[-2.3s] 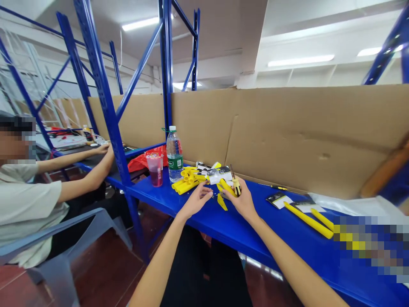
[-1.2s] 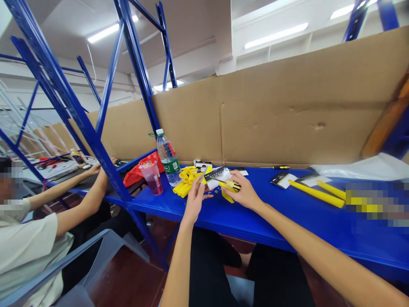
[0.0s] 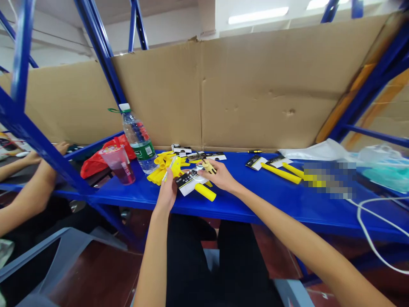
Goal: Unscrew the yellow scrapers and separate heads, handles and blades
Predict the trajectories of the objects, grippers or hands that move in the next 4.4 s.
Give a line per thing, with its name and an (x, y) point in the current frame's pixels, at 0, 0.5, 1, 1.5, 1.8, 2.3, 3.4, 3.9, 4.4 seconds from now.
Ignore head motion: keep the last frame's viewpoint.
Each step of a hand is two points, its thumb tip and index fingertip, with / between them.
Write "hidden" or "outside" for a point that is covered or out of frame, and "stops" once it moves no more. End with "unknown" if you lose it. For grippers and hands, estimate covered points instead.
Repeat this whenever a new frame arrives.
yellow and black screwdriver: (208, 167) (216, 157) (219, 149) (210, 148) (216, 150) (212, 156) stops
yellow scraper: (190, 182) (170, 177) (176, 194) (182, 193) (182, 192) (181, 193) (181, 196) stops
black and white packaging card sleeve: (190, 182) (201, 178) (213, 159) hidden hidden hidden hidden hidden hidden
left hand: (170, 166)/(180, 163) (149, 168)/(162, 169) (184, 173)/(181, 174) (193, 175)/(188, 180) (193, 175)/(188, 181) (191, 175)/(188, 183) stops
right hand: (195, 173)/(197, 168) (203, 165)/(200, 164) (212, 149)/(216, 150) (210, 144)/(215, 149) (209, 144)/(218, 154) (204, 152)/(211, 157) (205, 155)/(207, 148) (204, 157)/(206, 147) (204, 158)/(204, 149)

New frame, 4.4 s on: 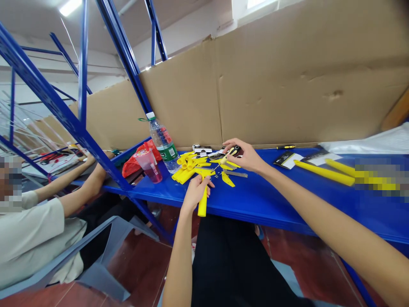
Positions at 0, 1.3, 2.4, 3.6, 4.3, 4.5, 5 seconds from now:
right hand: (225, 157)/(223, 148) (223, 154)/(225, 135) (224, 151)/(227, 147) (223, 156)/(225, 151) (224, 156)/(224, 146) stops

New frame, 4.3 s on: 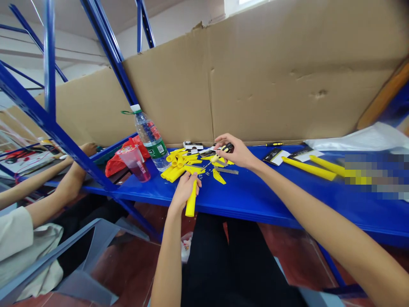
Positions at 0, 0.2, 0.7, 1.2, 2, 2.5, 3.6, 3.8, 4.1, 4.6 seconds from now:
yellow and black screwdriver: (221, 151) (220, 150) (220, 150) (223, 146) (218, 152) (218, 153) (196, 144) (197, 144) (196, 143) (193, 142)
right hand: (215, 153)/(215, 143) (214, 152)/(216, 145) (214, 152)/(218, 145) (215, 145)/(221, 143) (209, 153)/(216, 150) (209, 153)/(216, 151) (190, 148)/(192, 146) stops

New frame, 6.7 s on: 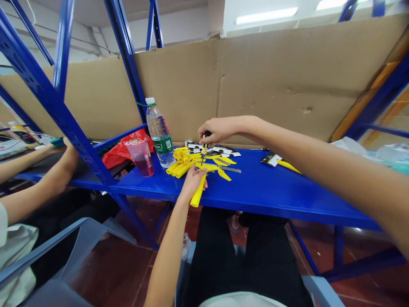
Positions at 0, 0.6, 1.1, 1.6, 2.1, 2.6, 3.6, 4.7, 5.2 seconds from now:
yellow and black screwdriver: (205, 145) (203, 145) (203, 147) (201, 144) (206, 143) (204, 144) (206, 144) (226, 142) (239, 154)
yellow scraper: (199, 188) (199, 188) (199, 187) (199, 187) (200, 186) (200, 186) (200, 187) (198, 183) (196, 170)
left hand: (210, 167)/(202, 167) (211, 166)/(204, 165) (211, 165)/(204, 164) (211, 166)/(203, 166) (211, 167)/(203, 167) (211, 167)/(204, 167) (210, 166)/(203, 163) (206, 162)/(201, 164) (212, 161)/(210, 157)
right hand: (200, 145)/(204, 145) (202, 151)/(200, 146) (196, 145)/(203, 144) (199, 150)/(197, 144) (200, 141)/(204, 138) (199, 142)/(200, 139) (200, 142)/(202, 137) (225, 151)/(226, 148) (235, 155)/(237, 155)

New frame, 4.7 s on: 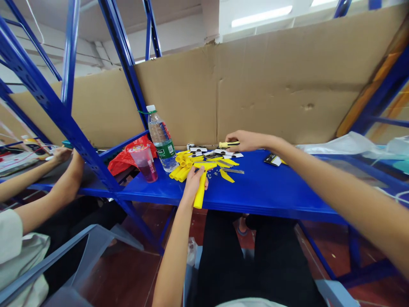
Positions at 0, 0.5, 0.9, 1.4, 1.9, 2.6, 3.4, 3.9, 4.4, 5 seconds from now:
yellow and black screwdriver: (227, 144) (241, 155) (240, 157) (238, 158) (240, 153) (241, 150) (239, 151) (286, 155) (285, 157) (244, 174)
yellow scraper: (201, 187) (199, 174) (202, 168) (195, 167) (204, 164) (216, 158) (186, 145) hidden hidden hidden
yellow scraper: (299, 166) (299, 166) (299, 166) (299, 166) (299, 166) (299, 166) (299, 166) (325, 168) (266, 158) (227, 173)
black and white packaging card sleeve: (273, 159) (273, 159) (273, 159) (273, 159) (273, 159) (273, 159) (273, 159) (274, 158) (250, 141) (221, 167)
left hand: (207, 165)/(203, 168) (213, 164)/(211, 160) (211, 173)/(216, 171) (206, 155)/(205, 153) unknown
right hand: (226, 154)/(228, 150) (237, 157)/(239, 157) (236, 161)/(236, 159) (234, 161)/(234, 159) (238, 156)/(237, 155) (232, 158)/(234, 154) (236, 155)/(239, 156) (284, 160)/(288, 158) (267, 161)/(273, 163) (223, 181)/(232, 177)

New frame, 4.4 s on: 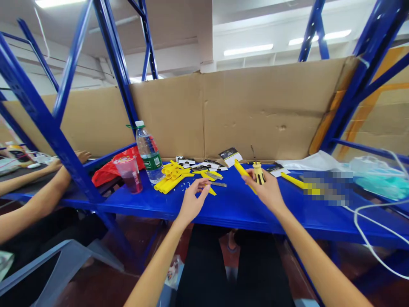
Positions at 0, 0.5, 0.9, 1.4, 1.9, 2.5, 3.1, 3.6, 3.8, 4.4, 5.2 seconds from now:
yellow and black screwdriver: (258, 172) (220, 188) (213, 191) (217, 180) (207, 180) (203, 178) (215, 151) (214, 154) (212, 154) (208, 156) (209, 161)
yellow scraper: (243, 173) (202, 187) (202, 194) (184, 187) (172, 183) (165, 183) (175, 195) (181, 197) stops
black and white packaging card sleeve: (231, 156) (200, 181) (196, 181) (192, 190) (183, 184) (185, 201) (207, 160) hidden hidden hidden hidden
left hand: (209, 185)/(209, 181) (198, 189)/(199, 180) (200, 189)/(202, 187) (181, 177)/(187, 178) (166, 174)/(171, 173) (161, 174)/(169, 174) (185, 181)/(183, 183) (191, 184)/(186, 187) stops
right hand: (243, 175)/(250, 178) (200, 194)/(210, 190) (195, 203)/(205, 187) (202, 185)/(209, 185) (193, 186)/(199, 180) (192, 195)/(201, 191) (207, 155)/(214, 157) (209, 151)/(216, 148) (208, 150)/(215, 143) (203, 153)/(209, 146) (202, 158)/(207, 155)

